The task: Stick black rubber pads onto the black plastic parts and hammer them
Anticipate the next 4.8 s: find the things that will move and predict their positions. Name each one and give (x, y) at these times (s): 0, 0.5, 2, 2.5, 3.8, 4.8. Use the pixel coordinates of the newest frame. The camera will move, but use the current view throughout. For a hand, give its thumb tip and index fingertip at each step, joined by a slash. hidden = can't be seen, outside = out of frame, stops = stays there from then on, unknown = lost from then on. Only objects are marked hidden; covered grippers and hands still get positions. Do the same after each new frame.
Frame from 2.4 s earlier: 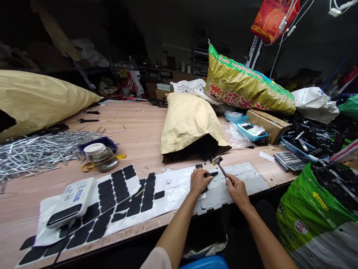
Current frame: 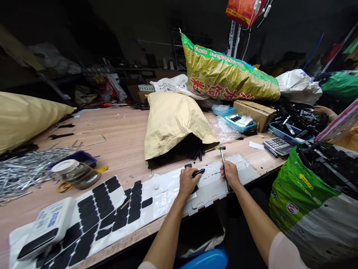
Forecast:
small hammer: (223, 161) (214, 172) (227, 161) (227, 162) (227, 160) (211, 171)
black plastic part: (199, 172) (199, 172) (214, 233) hidden hidden hidden
left hand: (199, 174)/(199, 171) (200, 173)/(201, 170) (210, 240)/(213, 235) (213, 240)/(217, 230) (201, 175)/(201, 171) (198, 174)/(193, 161)
right hand: (224, 163)/(222, 166) (218, 179)/(214, 174) (224, 160)/(225, 165) (224, 160)/(225, 165) (225, 160)/(225, 164) (215, 180)/(211, 174)

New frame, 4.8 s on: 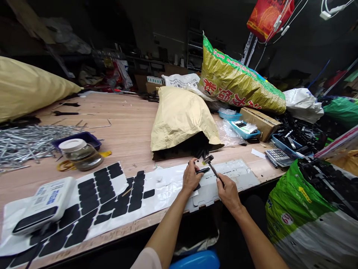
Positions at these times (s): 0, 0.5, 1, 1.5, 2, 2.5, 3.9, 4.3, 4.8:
small hammer: (214, 171) (227, 164) (230, 163) (230, 163) (230, 163) (230, 163) (224, 163) (230, 165) (230, 165)
black plastic part: (202, 170) (203, 170) (211, 233) hidden hidden hidden hidden hidden hidden
black plastic part: hidden hidden hidden hidden (200, 154) (203, 170) (204, 169) (205, 170) (192, 225)
left hand: (200, 173)/(197, 160) (201, 172)/(203, 168) (209, 237)/(213, 229) (215, 239)/(217, 240) (200, 156)/(200, 154) (202, 173)/(202, 171) (202, 173)/(203, 171) (202, 174)/(203, 172) (192, 228)/(193, 223)
right hand: (218, 180)/(214, 174) (226, 165)/(225, 168) (228, 164)/(227, 167) (228, 164)/(227, 167) (228, 163)/(227, 167) (228, 163)/(227, 167) (223, 168)/(222, 168) (227, 164)/(227, 168) (228, 164)/(228, 168)

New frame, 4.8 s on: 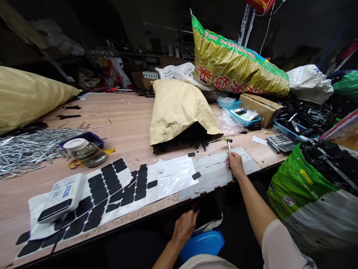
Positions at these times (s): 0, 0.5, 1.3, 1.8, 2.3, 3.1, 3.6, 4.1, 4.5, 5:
small hammer: (230, 153) (230, 152) (229, 152) (218, 160) (216, 159) (229, 152) stops
black plastic part: hidden hidden hidden hidden hidden hidden hidden hidden (161, 147) (169, 152)
left hand: (196, 211)/(197, 207) (213, 171)/(215, 172) (202, 163)/(203, 159) (202, 162)/(203, 159) (202, 163)/(203, 160) (204, 172)/(205, 168) (200, 217)/(200, 220) (209, 202)/(211, 203) (168, 146)/(163, 150) (173, 156)/(171, 160)
right hand: (227, 152)/(228, 156) (227, 152)/(227, 156) (227, 152)/(228, 156) (222, 167)/(219, 164) (220, 167)/(217, 161) (227, 151)/(227, 154) stops

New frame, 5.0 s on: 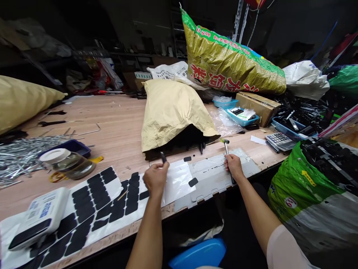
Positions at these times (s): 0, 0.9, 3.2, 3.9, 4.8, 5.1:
black plastic part: (163, 158) (197, 166) hidden hidden hidden hidden
black plastic part: hidden hidden hidden hidden (199, 150) (197, 168)
left hand: (168, 162)/(166, 166) (196, 169)/(196, 166) (210, 239)/(203, 236) (208, 245)/(210, 238) (198, 154)/(197, 154) (196, 170)/(196, 169)
right hand: (226, 156)/(225, 159) (223, 162)/(221, 167) (226, 152)/(227, 156) stops

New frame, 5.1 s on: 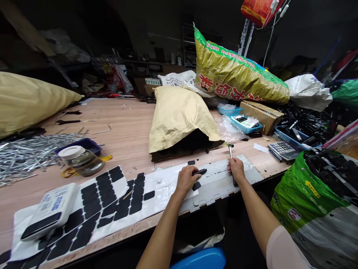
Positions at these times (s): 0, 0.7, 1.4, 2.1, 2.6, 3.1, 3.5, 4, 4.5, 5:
small hammer: (231, 158) (230, 158) (215, 172) (222, 160) (231, 156) (234, 157) (233, 157) (232, 157) (233, 155) (230, 162)
black plastic part: (200, 172) (199, 172) (199, 171) (201, 171) (200, 171) (216, 230) hidden hidden hidden hidden
black plastic part: hidden hidden hidden hidden hidden hidden hidden hidden (203, 155) (204, 172)
left hand: (199, 175)/(198, 173) (200, 174)/(200, 172) (200, 174)/(201, 172) (201, 175)/(201, 172) (201, 172)/(200, 171) (211, 232)/(213, 225) (205, 235)/(206, 228) (211, 156)/(210, 155) (204, 156)/(203, 157) (203, 173)/(203, 171)
right hand: (228, 159)/(229, 162) (231, 157)/(230, 161) (220, 179)/(217, 176) (222, 165)/(221, 167) (228, 158)/(229, 159) (229, 157)/(229, 159) (229, 158)/(230, 159) (229, 157)/(229, 159) (229, 157)/(229, 158) (229, 164)/(227, 166)

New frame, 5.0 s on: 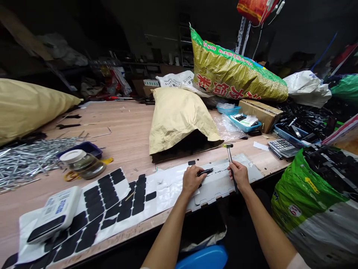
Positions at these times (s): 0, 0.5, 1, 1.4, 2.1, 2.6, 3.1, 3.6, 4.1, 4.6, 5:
small hammer: (230, 161) (216, 171) (214, 170) (229, 159) (231, 159) (230, 159) (230, 159) (230, 158) (226, 164) (217, 171) (214, 173)
left hand: (204, 173)/(204, 170) (202, 171)/(203, 169) (203, 171)/(203, 169) (202, 170)/(203, 168) (200, 226)/(203, 219) (201, 151)/(199, 150) (196, 151)/(194, 152) (205, 171)/(205, 167) stops
right hand: (229, 163)/(227, 165) (222, 179)/(219, 173) (220, 177)/(216, 172) (228, 160)/(227, 162) (228, 159)/(228, 161) (228, 160)/(227, 161) (229, 160)/(227, 161) (229, 160)/(228, 161) (226, 170)/(224, 167) (224, 180)/(218, 169) (219, 181)/(216, 172)

